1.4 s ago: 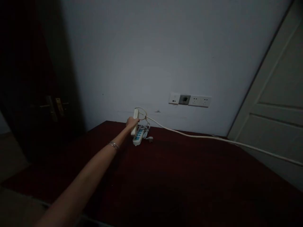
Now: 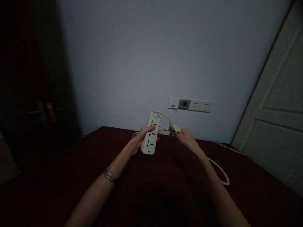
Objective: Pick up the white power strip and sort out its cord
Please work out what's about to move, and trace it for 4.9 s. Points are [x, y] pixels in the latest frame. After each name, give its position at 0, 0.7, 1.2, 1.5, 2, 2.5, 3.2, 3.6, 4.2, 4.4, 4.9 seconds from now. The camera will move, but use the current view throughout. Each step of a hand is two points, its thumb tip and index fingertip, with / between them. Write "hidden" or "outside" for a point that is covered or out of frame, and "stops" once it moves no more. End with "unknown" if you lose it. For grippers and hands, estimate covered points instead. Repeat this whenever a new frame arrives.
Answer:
white power strip with cord: [151, 133] [154, 143] [157, 146] [163, 148] [155, 142] [154, 141] [151, 136] [151, 139] [157, 143] [156, 144] [155, 147]
left hand: [155, 126]/[158, 130] [158, 132]/[161, 140] [163, 136]/[164, 140] [170, 138]/[170, 139] [162, 134]/[162, 134] [160, 133]/[160, 135] [150, 122]/[164, 127] [151, 128]/[163, 127] [158, 128]/[165, 131] [159, 128]/[166, 131] [161, 131]/[163, 134]
right hand: [172, 132]/[174, 137] [179, 123]/[181, 127] [207, 113]/[201, 118] [239, 109]/[228, 116] [213, 113]/[203, 121] [214, 110]/[205, 118] [185, 125]/[187, 130] [185, 128]/[183, 127] [187, 133]/[189, 138] [191, 132]/[190, 136] [194, 132]/[194, 136]

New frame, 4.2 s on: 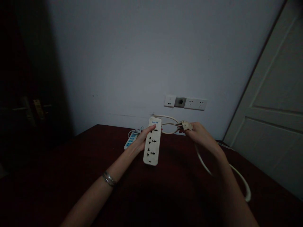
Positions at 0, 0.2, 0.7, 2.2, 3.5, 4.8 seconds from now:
white power strip with cord: [153, 141] [152, 142] [151, 145] [136, 154] [140, 153] [142, 144]
right hand: [183, 130]/[184, 135] [187, 130]/[185, 134] [189, 129]/[189, 133] [215, 111]/[219, 115] [257, 105]/[245, 112] [209, 112]/[206, 120]

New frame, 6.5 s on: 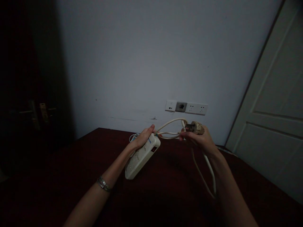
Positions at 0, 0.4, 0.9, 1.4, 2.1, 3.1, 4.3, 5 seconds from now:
white power strip with cord: [143, 156] [142, 160] [146, 157] [144, 156] [142, 157] [141, 155] hidden [148, 178]
left hand: [155, 126]/[161, 138] [157, 130]/[162, 140] [154, 126]/[158, 122] [151, 123]/[155, 116] [158, 130]/[162, 125] [148, 124]/[148, 133] unknown
right hand: [180, 133]/[183, 136] [182, 137]/[181, 138] [180, 134]/[174, 123] [175, 143]/[165, 129] [197, 126]/[189, 124] [207, 145]/[198, 140] unknown

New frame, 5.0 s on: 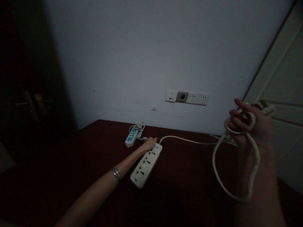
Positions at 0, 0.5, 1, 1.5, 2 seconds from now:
left hand: [157, 138]/[157, 146] [163, 154]/[158, 144] [162, 156]/[155, 142] [161, 156]/[153, 140] [165, 148]/[161, 138]
right hand: [239, 107]/[237, 102] [214, 108]/[211, 104] [204, 109]/[201, 105] [196, 110]/[193, 107] [180, 115]/[176, 116]

